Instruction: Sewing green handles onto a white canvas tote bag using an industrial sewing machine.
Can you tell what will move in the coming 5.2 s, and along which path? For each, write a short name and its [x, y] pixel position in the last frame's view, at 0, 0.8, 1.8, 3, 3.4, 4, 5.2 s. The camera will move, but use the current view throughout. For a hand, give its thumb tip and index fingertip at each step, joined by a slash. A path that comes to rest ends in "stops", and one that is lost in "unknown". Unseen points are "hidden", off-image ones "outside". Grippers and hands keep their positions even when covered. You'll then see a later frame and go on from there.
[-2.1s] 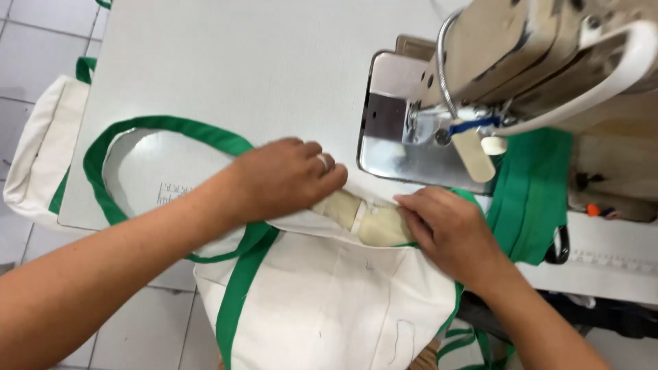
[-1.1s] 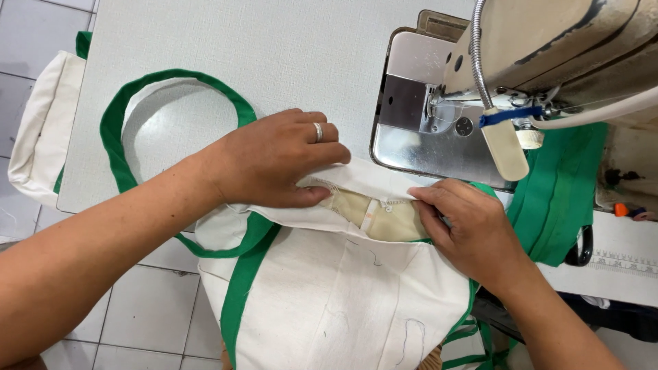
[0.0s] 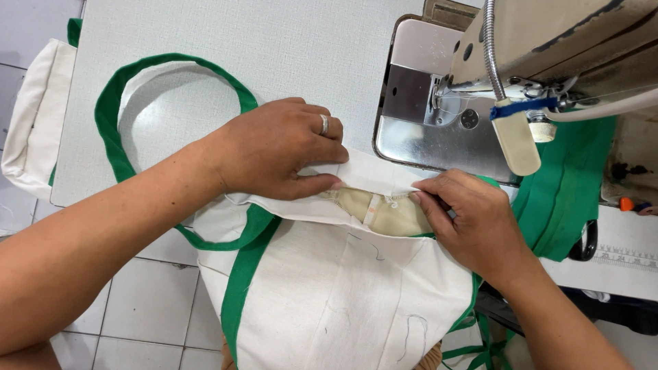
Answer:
white canvas tote bag with green handles: [337, 267] [333, 262] [340, 272] [332, 112] [323, 114] [317, 122] [316, 110]
left hand: [337, 184]/[339, 167] [337, 159]/[329, 162] [376, 211]/[353, 161] unknown
right hand: [417, 196]/[417, 188] [392, 187]/[397, 181] [416, 217]/[409, 210] [443, 155]/[441, 130] [434, 165]/[430, 167] [432, 190]/[425, 180] [475, 106]/[504, 82]

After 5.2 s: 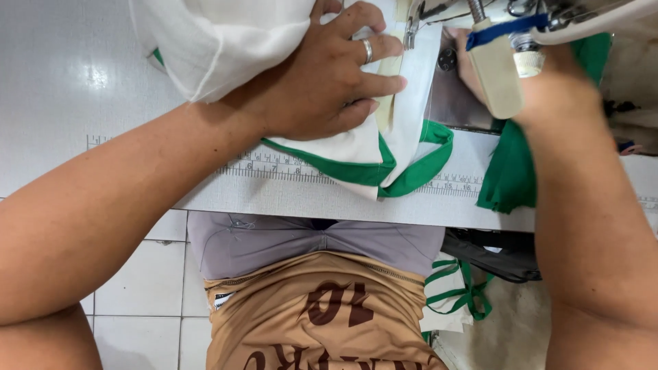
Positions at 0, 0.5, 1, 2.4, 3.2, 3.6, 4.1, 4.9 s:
white canvas tote bag with green handles: [272, 57] [282, 75] [281, 61] [228, 124] [244, 135] [254, 163] [256, 150] [251, 131]
left hand: [375, 100]/[400, 90] [377, 100]/[405, 90] [381, 95]/[406, 86] [383, 217]/[383, 187] [372, 163]/[377, 154] [391, 120]/[377, 132] [394, 102]/[389, 111] [369, 172]/[389, 136]
right hand: [457, 45]/[489, 14] [472, 48]/[478, 46] [473, 27]/[449, 51] [366, 253]/[365, 220] [413, 201]/[419, 191] [378, 171]/[402, 174] [401, 167]/[403, 172] [395, 189]/[385, 168]

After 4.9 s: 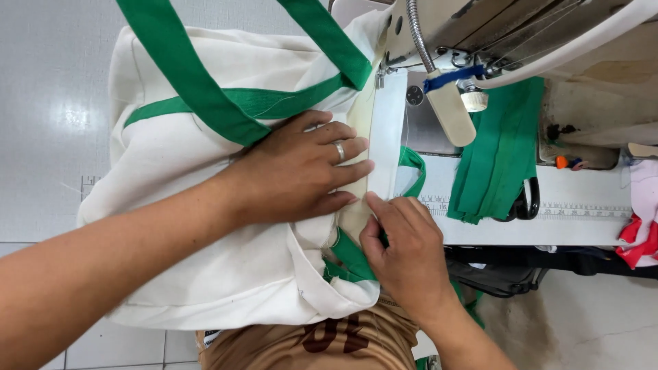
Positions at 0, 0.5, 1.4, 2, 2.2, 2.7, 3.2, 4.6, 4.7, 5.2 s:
white canvas tote bag with green handles: [242, 170] [251, 184] [240, 171] [239, 173] [241, 171] [235, 172] [238, 170] [237, 175] stops
small orange marking chalk: [560, 161] [560, 161] [560, 161] [560, 161] [560, 161] [560, 161] [562, 156] [608, 188] [612, 191] [379, 104]
left hand: [353, 201]/[369, 167] [369, 145]/[360, 154] [361, 174]/[372, 168] [369, 178]/[365, 165] [367, 179]/[378, 146] [372, 174]/[378, 141] [370, 174]/[375, 140] [367, 175]/[374, 138] stops
right hand: [378, 215]/[368, 197] [362, 212]/[383, 187] [374, 213]/[375, 194] [372, 212]/[372, 201] [384, 163]/[385, 133] [461, 165]/[469, 141] [561, 166]/[573, 148] unknown

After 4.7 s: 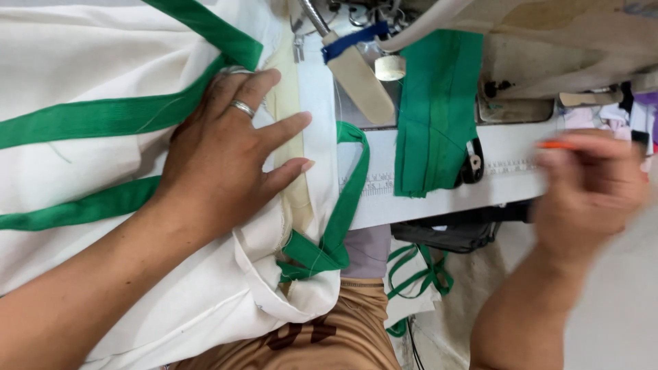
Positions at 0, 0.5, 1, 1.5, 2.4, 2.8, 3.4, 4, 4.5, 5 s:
white canvas tote bag with green handles: [144, 180] [151, 181] [152, 183] [154, 181] [144, 175] [137, 169] [152, 159] [155, 156] [134, 176] [148, 161]
small orange marking chalk: [553, 145] [305, 78] [297, 83] [441, 127] [511, 123] [517, 122] stops
small metal bobbin with dark thread: [515, 124] [515, 124] [515, 124] [515, 124] [515, 124] [515, 124] [515, 124] [560, 114] [553, 111] [553, 111]
right hand: [551, 147]/[566, 142] [313, 80]/[310, 78] [304, 79]/[300, 75] [446, 123]/[446, 122] [516, 122]/[529, 108] [439, 129]/[442, 133] [603, 162]/[616, 160] [548, 124]/[555, 114] [413, 173]/[421, 162] [475, 186]/[492, 161]

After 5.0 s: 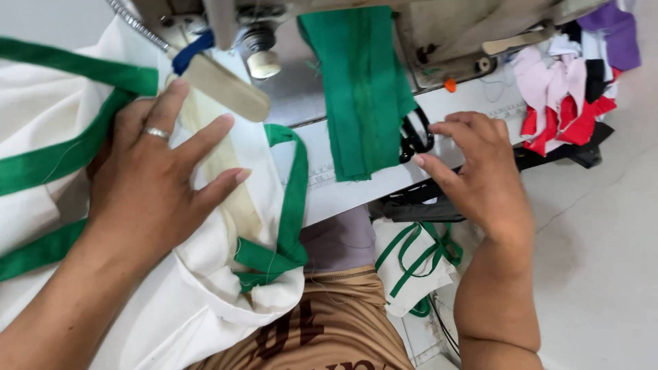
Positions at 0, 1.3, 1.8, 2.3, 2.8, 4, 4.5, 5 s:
white canvas tote bag with green handles: [93, 211] [80, 220] [93, 224] stops
black scissors: [416, 131] [416, 131] [416, 131] [416, 131] [416, 131] [459, 120] [363, 197] [364, 192]
green zipper strip: hidden hidden [349, 96] [352, 106] [399, 155] [174, 184] [235, 229] [237, 225]
left hand: [240, 173]/[226, 123] [240, 178]/[227, 128] [306, 223]/[301, 186] [367, 197]/[380, 120] [395, 182]/[411, 163] [153, 152]/[178, 142] [259, 204]/[228, 228] [266, 191]/[239, 217]
right hand: [418, 159]/[429, 129] [395, 160]/[393, 144] [389, 158]/[387, 141] [383, 157]/[387, 150] [469, 148]/[451, 123] [470, 177]/[479, 178] [399, 255]/[376, 231] [385, 257]/[385, 232]

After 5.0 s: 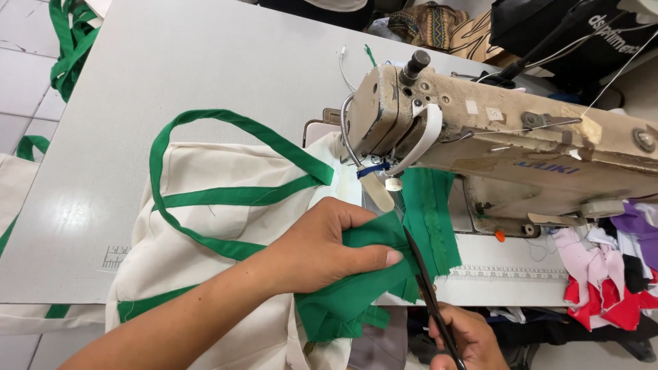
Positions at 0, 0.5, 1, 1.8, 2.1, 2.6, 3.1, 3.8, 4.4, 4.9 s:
black scissors: [429, 293] [460, 283] [481, 241] stops
green zipper strip: [355, 275] [362, 276] [371, 282] [384, 296] [365, 232] [276, 205] [181, 207] [260, 313] [334, 332] [342, 316]
green zipper strip: hidden hidden hidden hidden [476, 325] [547, 265] [550, 264] [519, 264] stops
left hand: [398, 254]/[375, 264] [399, 253]/[396, 256] [412, 256]/[402, 265] [431, 243]/[405, 266] [360, 180]/[347, 196] [205, 123]/[192, 146] [112, 157]/[132, 153] outside [351, 284]/[350, 276] [353, 223]/[338, 230]
right hand: [439, 353]/[435, 339] [462, 345]/[471, 336] [483, 275]/[491, 251] [421, 261]/[440, 283] [567, 355]/[533, 329] outside/[649, 267] [629, 260]/[631, 271] [319, 268]/[315, 263] [358, 280]/[361, 270] [342, 272]/[349, 268]

